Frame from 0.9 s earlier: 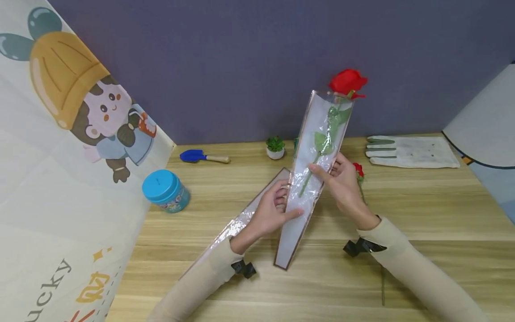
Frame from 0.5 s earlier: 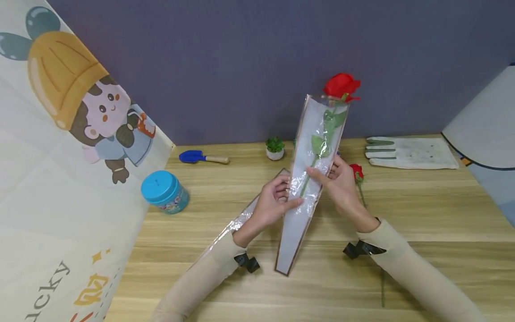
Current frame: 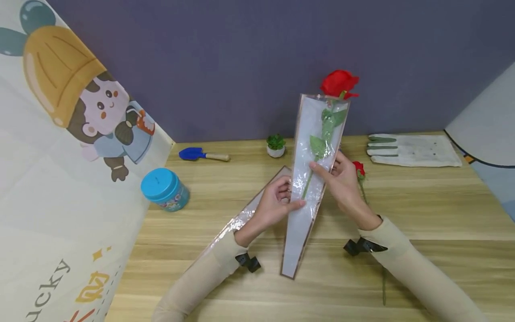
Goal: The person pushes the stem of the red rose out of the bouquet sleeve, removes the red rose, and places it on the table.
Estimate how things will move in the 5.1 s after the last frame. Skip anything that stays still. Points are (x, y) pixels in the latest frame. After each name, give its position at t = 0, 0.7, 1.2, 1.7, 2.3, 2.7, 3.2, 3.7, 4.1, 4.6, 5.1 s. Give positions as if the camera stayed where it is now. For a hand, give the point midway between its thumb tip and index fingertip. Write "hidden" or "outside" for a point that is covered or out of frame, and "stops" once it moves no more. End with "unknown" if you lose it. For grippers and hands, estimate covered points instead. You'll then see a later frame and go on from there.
red rose with leafy stem: (326, 136) (325, 135) (323, 132) (323, 128) (333, 125) (334, 124) (325, 131) (320, 137) (323, 143) (326, 147) (331, 157)
clear bouquet sleeve: (309, 178) (308, 178) (303, 179) (300, 178) (305, 177) (307, 177) (299, 186) (301, 191) (303, 198) (301, 204) (304, 211)
left hand: (305, 195) (303, 192) (299, 189) (297, 187) (301, 189) (302, 188) (298, 183) (300, 189) (303, 196) (302, 203) (305, 210)
right hand: (317, 157) (316, 159) (308, 170) (305, 172) (312, 166) (314, 163) (307, 172) (308, 173) (325, 158) (352, 131) (353, 126)

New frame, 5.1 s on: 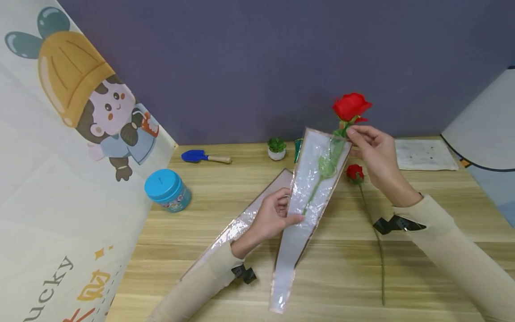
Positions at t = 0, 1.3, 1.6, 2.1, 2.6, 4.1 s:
red rose with leafy stem: (331, 158) (343, 147) (352, 138) (403, 98) hidden (409, 218)
clear bouquet sleeve: (304, 211) (310, 215) (307, 218) (296, 222) (268, 216) (228, 199)
left hand: (305, 210) (310, 214) (308, 217) (296, 223) (268, 211) (227, 193)
right hand: (352, 129) (357, 117) (368, 106) (432, 70) unknown

